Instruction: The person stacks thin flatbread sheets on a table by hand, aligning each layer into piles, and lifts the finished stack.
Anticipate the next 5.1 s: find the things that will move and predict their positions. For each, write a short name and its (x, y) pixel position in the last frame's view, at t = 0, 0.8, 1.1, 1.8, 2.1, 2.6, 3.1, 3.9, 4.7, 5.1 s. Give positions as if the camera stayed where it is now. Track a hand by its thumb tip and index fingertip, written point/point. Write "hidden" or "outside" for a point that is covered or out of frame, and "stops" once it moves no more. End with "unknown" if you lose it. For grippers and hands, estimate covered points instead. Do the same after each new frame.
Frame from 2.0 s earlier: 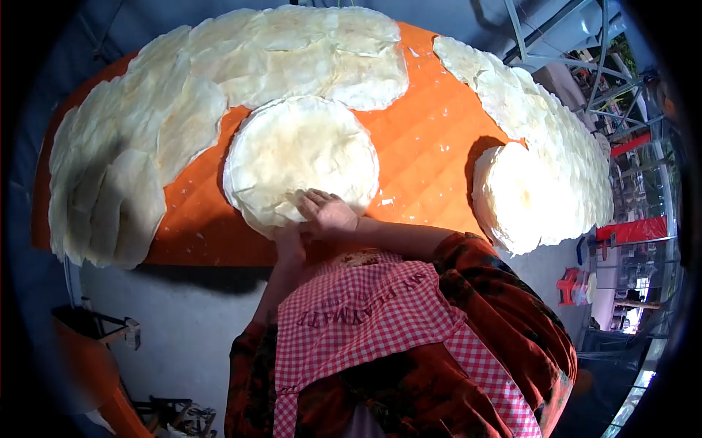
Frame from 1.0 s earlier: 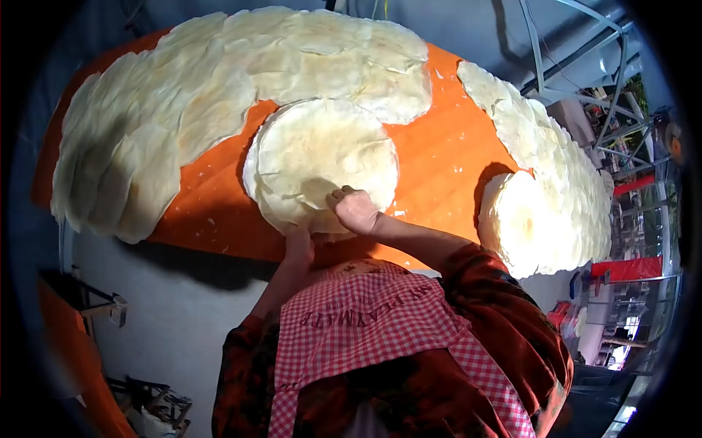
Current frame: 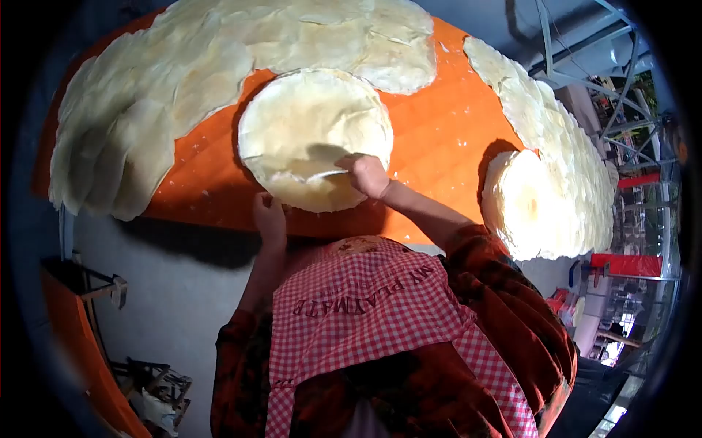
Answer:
left hand: (277, 195)/(276, 196) (293, 183)/(296, 174) (295, 188)/(281, 180) (287, 182)/(292, 177) (261, 185)/(258, 183) (283, 193)/(277, 189) (284, 189)/(280, 184) (304, 200)/(300, 182) (294, 201)/(283, 199) (300, 199)/(300, 193)
right hand: (352, 174)/(340, 166) (344, 162)/(339, 155) (357, 5)/(354, 6) (337, 194)/(327, 170) (371, 62)/(363, 57) (341, 162)/(333, 156) (324, 186)/(318, 165) (327, 181)/(322, 161) (334, 167)/(321, 159) (333, 191)/(327, 174)

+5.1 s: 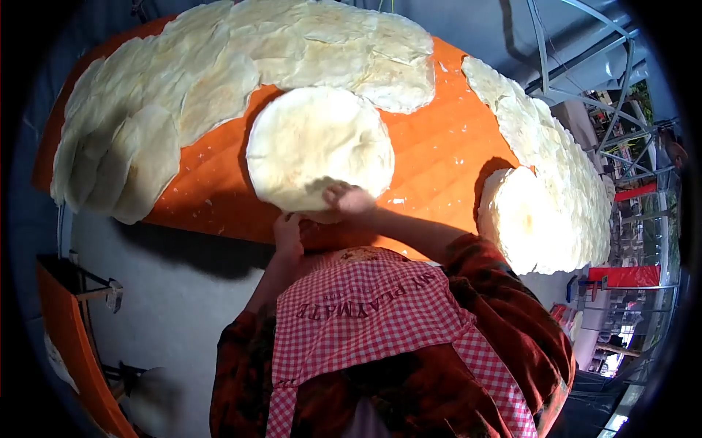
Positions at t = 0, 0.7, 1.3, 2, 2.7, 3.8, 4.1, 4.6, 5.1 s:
stack of round flatbreads: (320, 150) (321, 144) (323, 141) (326, 142) (327, 142) (326, 140) (325, 138) (321, 134) (316, 140)
left hand: (301, 213)/(301, 207) (283, 208)/(279, 201) (273, 183)/(265, 178) (305, 200)/(295, 184) (310, 199)/(299, 184) (336, 186)/(327, 178) (332, 182)/(325, 179) (323, 194)/(322, 192) (322, 193)/(320, 197)
right hand: (333, 206)/(327, 189) (361, 103)/(342, 94) (346, 176)/(339, 166) (340, 196)/(333, 174) (337, 196)/(331, 176) (336, 180)/(337, 175) (335, 177)/(339, 176) (351, 5)/(347, 1) outside

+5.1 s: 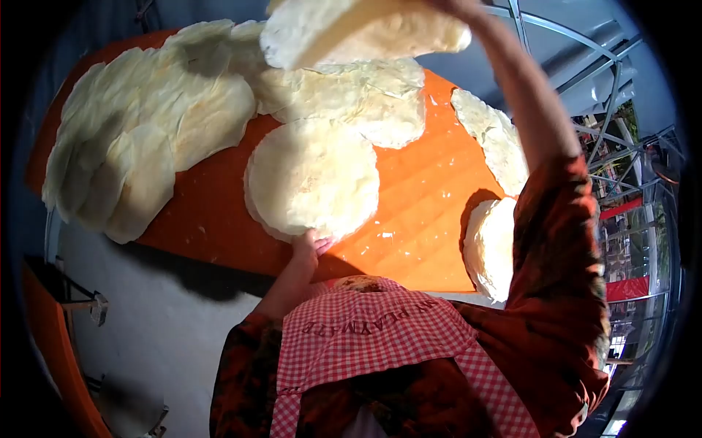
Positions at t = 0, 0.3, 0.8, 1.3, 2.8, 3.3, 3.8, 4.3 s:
left hand: (314, 227)/(312, 230) (288, 228)/(285, 231) (288, 226)/(290, 225) (287, 238)/(282, 232) (280, 235)/(276, 232) (245, 205)/(235, 202) (265, 201)/(258, 199) (270, 226)/(279, 218)
right hand: outside (333, 212)/(322, 204) (334, 234)/(328, 210) (355, 166)/(341, 156) (320, 230)/(317, 216) (352, 204)/(360, 183) (366, 179)/(373, 181) (365, 202)/(361, 200)

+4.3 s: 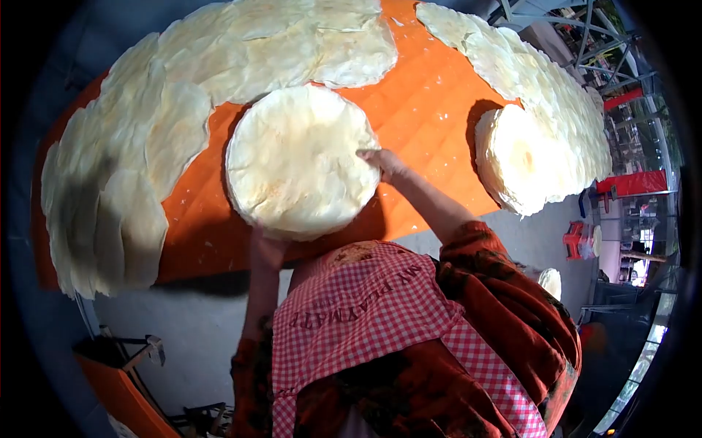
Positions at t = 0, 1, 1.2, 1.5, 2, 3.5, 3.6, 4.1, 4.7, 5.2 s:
stack of round flatbreads: (303, 162) (297, 161) (293, 158) (264, 122) (330, 156) (336, 169) (337, 168) (479, 126) (508, 157) (509, 157)
left hand: (267, 218)/(274, 205) (258, 213)/(257, 210) (245, 205)/(250, 199) (145, 215)/(154, 195) (284, 191)/(284, 184) (295, 225)/(285, 208) (293, 224)/(288, 209) (459, 139)/(450, 115) (510, 156)/(505, 140) (510, 170)/(518, 148)
right hand: (358, 154)/(353, 151) (368, 208)/(341, 178) (355, 196)/(340, 179) (325, 94)/(320, 76) (397, 125)/(383, 129) (400, 150)/(397, 149) (402, 154)/(398, 147) (551, 157)/(553, 141) (551, 183)/(552, 175) (549, 179)/(560, 173)

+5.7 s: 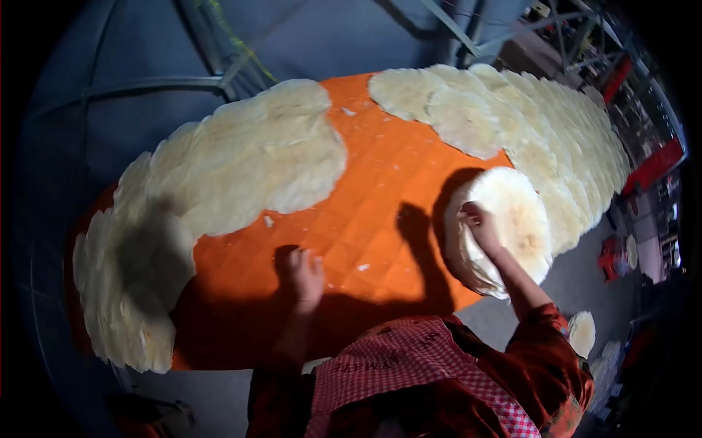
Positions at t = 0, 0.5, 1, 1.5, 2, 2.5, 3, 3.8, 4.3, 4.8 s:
bunch of thin flatbread sheets: (214, 175) (172, 186) (180, 163) (219, 133) (273, 118) (246, 116) (199, 170) (286, 160) (301, 192) (329, 239)
left hand: (319, 260)/(313, 252) (223, 256)/(216, 254) (230, 261)/(221, 256) (228, 256)/(219, 252) (228, 252)/(219, 250) (228, 254)/(219, 252) (227, 259)/(218, 255) (224, 252)/(215, 250) (224, 261)/(216, 257) (162, 245)/(150, 234)
right hand: (461, 218)/(463, 211) (212, 172)/(205, 158) (189, 141)/(193, 138) (251, 114)/(261, 106) (306, 98)/(313, 94) (234, 75)/(238, 69) (234, 132)/(240, 126) (334, 142)/(348, 124) (339, 204)/(347, 200) (206, 211)/(210, 216)

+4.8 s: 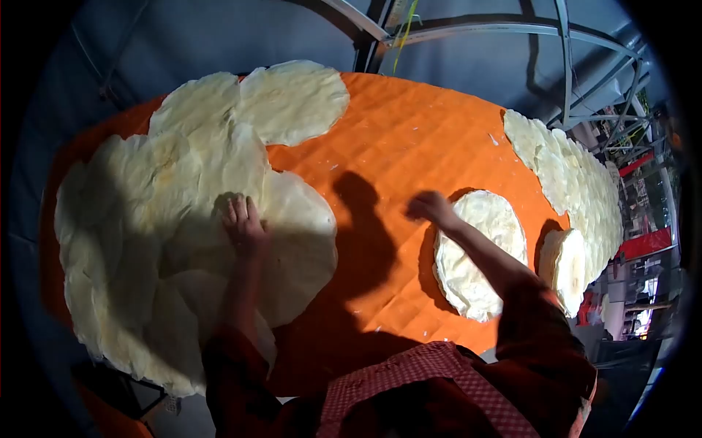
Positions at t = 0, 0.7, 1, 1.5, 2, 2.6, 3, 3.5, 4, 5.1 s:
bunch of thin flatbread sheets: (214, 186) (307, 216) (333, 237) (358, 257) (341, 249) (488, 252) (482, 251) (496, 256) (497, 252) (484, 255)
thin round flatbread sheet: (293, 102) (293, 102) (293, 102) (299, 100) (367, 251) hidden hidden hidden hidden hidden
left hand: (266, 222)/(249, 200) (333, 250)/(328, 247) (378, 265)/(373, 260) (286, 128)/(292, 122) (398, 316)/(396, 305) (479, 323)/(476, 313) (490, 300)/(482, 293) (491, 281)/(486, 284) (492, 286)/(489, 277) (488, 297)/(477, 275)
right hand: (411, 205)/(409, 212) (376, 208)/(370, 215) (399, 239)/(385, 239) (421, 270)/(419, 267) (400, 266)/(401, 258) (507, 299)/(504, 298) (506, 300)/(500, 299) (521, 314)/(509, 329) (508, 303)/(510, 288) (527, 302)/(534, 280)

